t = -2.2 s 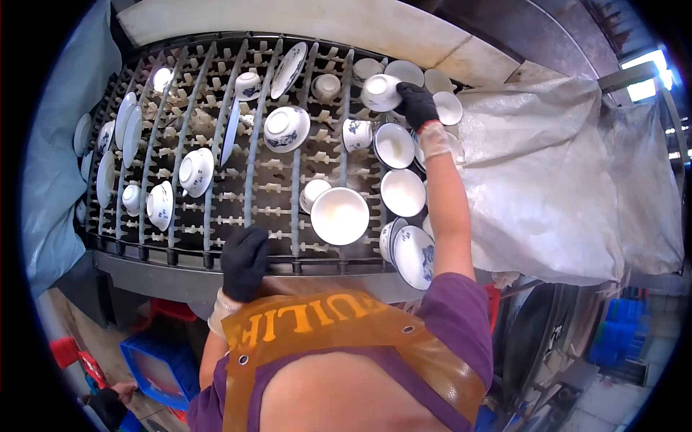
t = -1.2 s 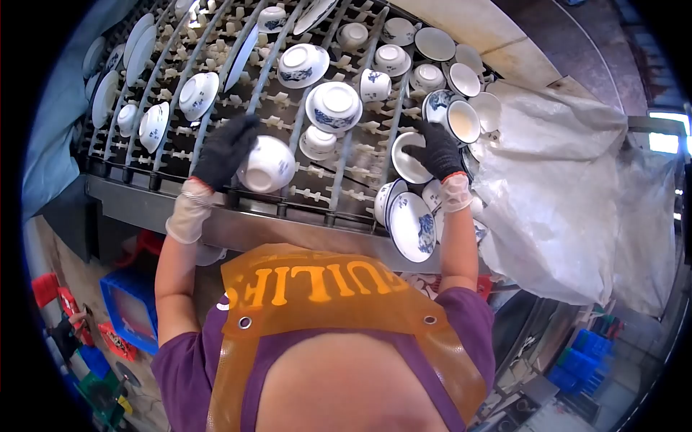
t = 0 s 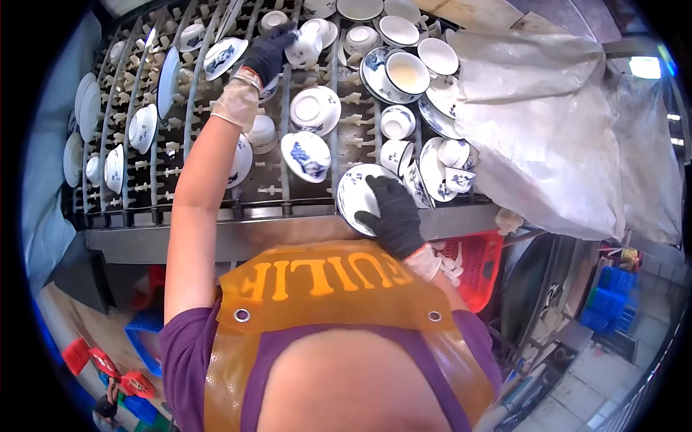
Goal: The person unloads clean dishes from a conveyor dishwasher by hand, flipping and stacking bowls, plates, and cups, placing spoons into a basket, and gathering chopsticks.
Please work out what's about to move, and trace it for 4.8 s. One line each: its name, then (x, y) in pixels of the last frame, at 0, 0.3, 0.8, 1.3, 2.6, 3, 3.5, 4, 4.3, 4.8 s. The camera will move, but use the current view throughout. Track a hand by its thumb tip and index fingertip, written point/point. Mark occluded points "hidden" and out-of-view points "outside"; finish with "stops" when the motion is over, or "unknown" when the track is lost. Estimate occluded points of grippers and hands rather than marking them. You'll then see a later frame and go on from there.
blue-rimmed patterned plate: (365, 199) (366, 203) (383, 185) (362, 150) stops
small patterned cup: (304, 49) (301, 48) (314, 65) hidden hidden hidden hidden hidden hidden hidden
small blue-patterned bowl: (399, 30) (399, 30) (399, 30) (399, 30) (409, 11) (413, 66) stops
small patterned plate: hidden hidden hidden hidden (419, 16) (419, 16) (405, 15) (395, 28) stops
small white bowl: hidden hidden hidden hidden (461, 21) (461, 21) (461, 21) (429, 23) (421, 29) (421, 29)
blue-patterned plate: hidden hidden hidden hidden (471, 59) (471, 59) (471, 59) (471, 59) (470, 62) (460, 47)
left hand: (293, 37)/(297, 28) (292, 31)/(297, 26) (307, 49)/(313, 45) (345, 57)/(348, 48) (359, 26)/(362, 14) outside (365, 14)/(366, 2) (366, 16)/(371, 8) (367, 20)/(370, 8) (401, 42)/(401, 30)
right hand: (361, 214)/(371, 179) (352, 188)/(354, 163) (386, 158)/(384, 144) (364, 81)/(358, 69) (399, 28)/(402, 21) (413, 53)/(417, 51) (421, 9)/(424, 6) (444, 25)/(447, 19) (467, 48)/(470, 41) (440, 102)/(439, 83)

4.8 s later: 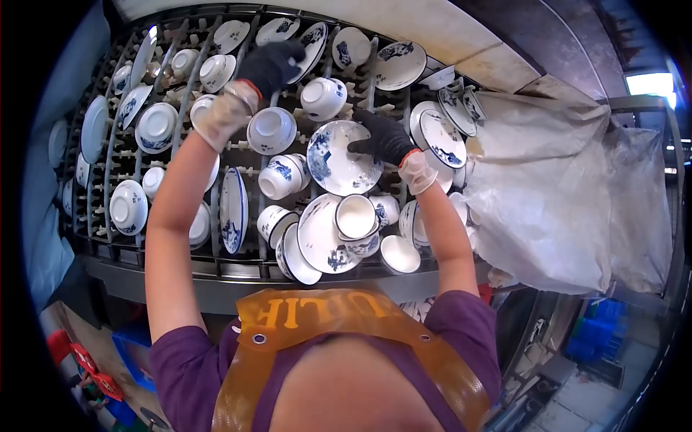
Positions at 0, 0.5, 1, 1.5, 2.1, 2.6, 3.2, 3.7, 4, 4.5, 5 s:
large blue-patterned plate: (344, 158) (354, 166) (328, 228) (335, 226) (339, 242) (393, 185) (384, 111) (369, 119) stops
clear plastic wrap: hidden hidden hidden hidden (359, 263) (350, 194) (423, 234) (390, 225) (420, 262) (290, 336) (219, 334)
blue-patterned bowl: (296, 256) (296, 256) (296, 256) (296, 256) (296, 256) (296, 256) (296, 256) (297, 247) (302, 237) (317, 225) (317, 225)
dark-rimmed patterned plate: (327, 234) (327, 234) (327, 234) (327, 234) (327, 234) (327, 234) (327, 234) (327, 234) (327, 234) (351, 221) (347, 210)
white ceramic spoon: hidden hidden hidden hidden hidden hidden hidden hidden (270, 267) (261, 345) (242, 336)
left hand: (298, 70)/(300, 55) (344, 140)/(351, 123) (313, 212)/(317, 192) (317, 225)/(313, 204) (324, 217)/(320, 208) (315, 194)/(306, 182) (338, 248)/(338, 229) (287, 281)/(291, 272) (292, 239)/(295, 217) (238, 319)/(229, 304) (211, 331)/(207, 330)
right hand: (352, 141)/(355, 117) (389, 144)/(385, 137) (347, 197)/(341, 189) (349, 198)/(339, 186) (342, 220)/(347, 198) (419, 169)/(426, 163) (400, 94)/(409, 82) (379, 182)/(366, 173) (410, 180)/(408, 169) (361, 197)/(354, 175) (325, 200)/(320, 170)

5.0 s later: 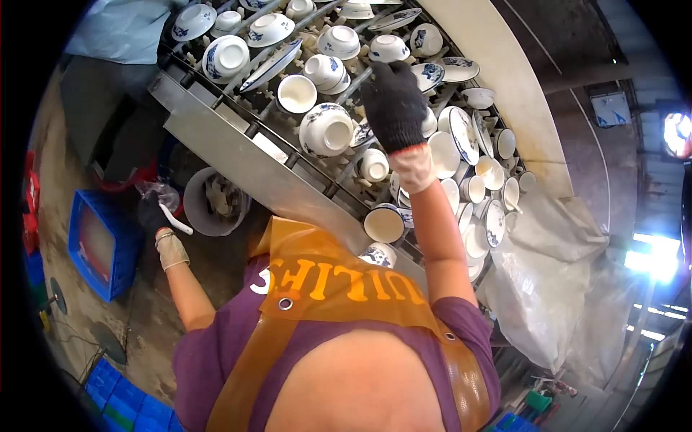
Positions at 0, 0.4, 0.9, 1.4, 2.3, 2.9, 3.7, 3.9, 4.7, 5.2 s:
dark-rimmed patterned plate: (362, 130) (377, 120) stops
white ceramic spoon: (175, 220) (194, 191) (249, 125) (281, 134) (375, 165) hidden hidden hidden hidden hidden
blue-rimmed cup: (296, 94) (296, 94) (291, 109) (284, 98) stops
small patterned cup: (322, 71) (318, 68) (367, 62) (364, 67) (364, 67) (364, 67) hidden hidden hidden hidden
blue-patterned plate: (464, 135) (464, 135) (464, 135) (461, 134) (441, 92) (467, 114) hidden hidden hidden hidden
stack of small bowls: (418, 185) (418, 185) (418, 185) (418, 185) (418, 185) (418, 185) (470, 215) (489, 232) (497, 237) (497, 237)
white porcelain bowl: hidden hidden hidden (441, 151) (441, 151) (441, 151) (441, 151) (441, 151) (446, 169) (430, 184)
small patterned cup: hidden hidden hidden hidden hidden (473, 184) (473, 184) (473, 184) (472, 191) (453, 173)
left hand: (153, 193)/(150, 191) (242, 134)/(247, 106) (291, 101)/(298, 99) (356, 105)/(354, 103) (388, 114)/(398, 91) (469, 204)/(476, 176) (470, 222)/(471, 200) (492, 238)/(493, 221) (434, 151)/(430, 140) (403, 177)/(404, 165)
right hand: (361, 88)/(374, 63) (317, 85)/(321, 52) (365, 68)/(383, 48) (450, 111)/(457, 105) (459, 86)/(466, 85) (488, 269)/(490, 260) (453, 277)/(473, 265) (468, 247)/(483, 236) (480, 190)/(486, 178) (462, 170)/(467, 157)

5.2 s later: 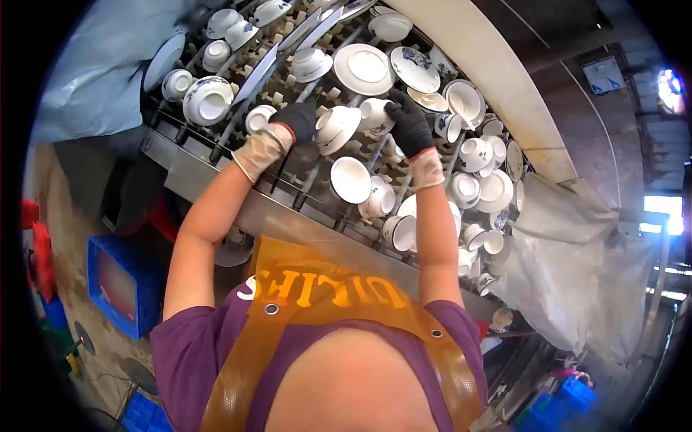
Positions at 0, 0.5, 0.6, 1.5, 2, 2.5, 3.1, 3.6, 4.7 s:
white plate: (363, 69) (364, 62) (374, 59) (355, 68) (355, 68) (355, 68) (355, 68) (355, 68) hidden
blue-patterned plate: (415, 69) (415, 69) (415, 69) (413, 67) (415, 51) (397, 44) stops
blue-patterned bowl: hidden hidden hidden (389, 83) (377, 94) (377, 94) (377, 94) (377, 94) hidden
blue-patterned bowl: hidden hidden hidden hidden (442, 68) (435, 58) (428, 57) stops
black chopsticks: hidden hidden hidden (402, 7) (405, 14) (379, 9) (335, 29) outside (475, 90)
clear drinking glass: hidden hidden hidden hidden hidden hidden hidden (457, 142) (480, 136)
left hand: (310, 131)/(311, 118) (318, 114)/(314, 108) (323, 97)/(316, 91) (392, 15)/(393, 10) (403, 13)/(399, 11) (367, 22)/(371, 21) (389, 35)/(394, 27) (402, 8)/(397, 5) (469, 127)/(462, 116)
right hand: (382, 108)/(388, 93) (368, 68)/(395, 59) (375, 60)/(389, 46) (413, 45)/(413, 41) (438, 39)/(441, 36) (452, 61)/(460, 55) (462, 101)/(465, 92) (459, 132)/(456, 125) (477, 148)/(479, 130)

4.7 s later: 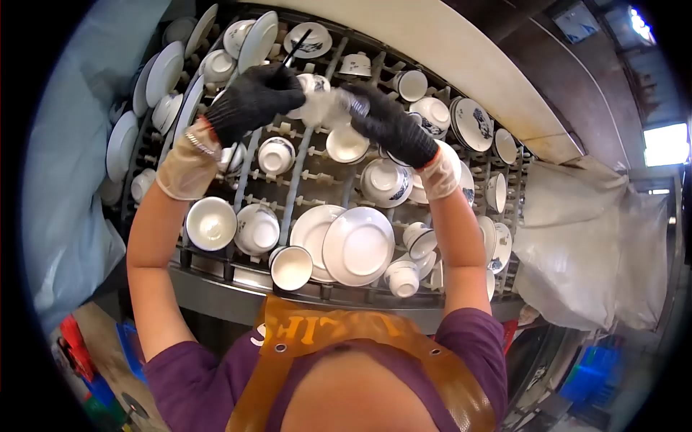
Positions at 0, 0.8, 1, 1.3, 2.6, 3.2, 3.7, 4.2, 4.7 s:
white porcelain bowl: (211, 224) (193, 234) (193, 229) (190, 212) (190, 227) (202, 203) hidden hidden hidden
clear drinking glass: (337, 106) (286, 206) (286, 206) hidden hidden hidden hidden hidden hidden
pair of white plates: (346, 245) (346, 245) (346, 245) (346, 245) (346, 245) (358, 272) (330, 229) stops
dark-rimmed cup: (291, 268) (291, 268) (291, 268) (291, 268) (319, 177) (336, 206) (336, 206) hidden hidden
small white bowl: hidden hidden hidden hidden (512, 172) (512, 172) (512, 172) (511, 153) (488, 160)
left hand: (305, 103)/(299, 93) (207, 265)/(196, 243) (192, 245)/(189, 234) (171, 208)/(167, 192) (194, 255)/(166, 236) (184, 193)/(177, 187) (237, 221)/(229, 201) (407, 188)/(419, 164) (399, 97)/(400, 90)
right hand: (346, 124)/(345, 98) (350, 116)/(348, 97) (312, 162)/(309, 131) (290, 202)/(287, 160) (332, 208)/(331, 196) (387, 283)/(365, 265) (373, 141)/(363, 109) (498, 159)/(506, 141) (488, 163)/(484, 154)

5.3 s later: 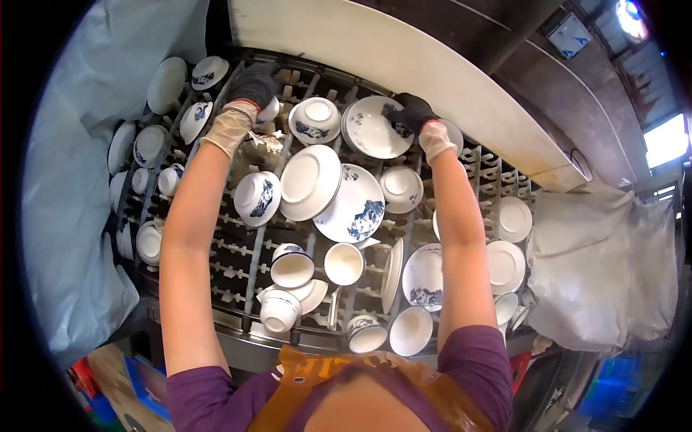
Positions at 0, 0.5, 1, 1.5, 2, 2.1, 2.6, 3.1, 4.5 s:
blue-patterned plate: (379, 126) (364, 165) (352, 98) (332, 93) stops
blue-patterned plate: hidden (383, 140) (383, 140) (378, 156) (384, 106) (403, 122) stops
blue-patterned bowl: (315, 120) (320, 127) (268, 126) (262, 149) (260, 153) (260, 153) hidden hidden hidden
large white plates: (309, 181) (309, 181) (309, 181) (309, 181) (302, 206) (295, 203) (301, 154) (293, 162) (199, 253)
black chopstick: hidden hidden hidden (273, 117) (307, 170) (301, 166) hidden hidden hidden
left hand: (279, 82)/(275, 68) (326, 127)/(317, 108) (270, 126)/(265, 112) (268, 127)/(253, 119) (340, 185)/(342, 163) (325, 177)/(333, 164) (290, 176)/(279, 147) (329, 181)/(308, 153) (252, 253)/(240, 230)
right hand: (384, 114)/(393, 104) (375, 161)/(382, 150) (359, 75)/(369, 69) (394, 146)/(390, 138) (404, 128)/(414, 108) (416, 138)/(428, 117) (425, 147)/(443, 115) (459, 128)/(467, 116) (397, 227)/(387, 223)

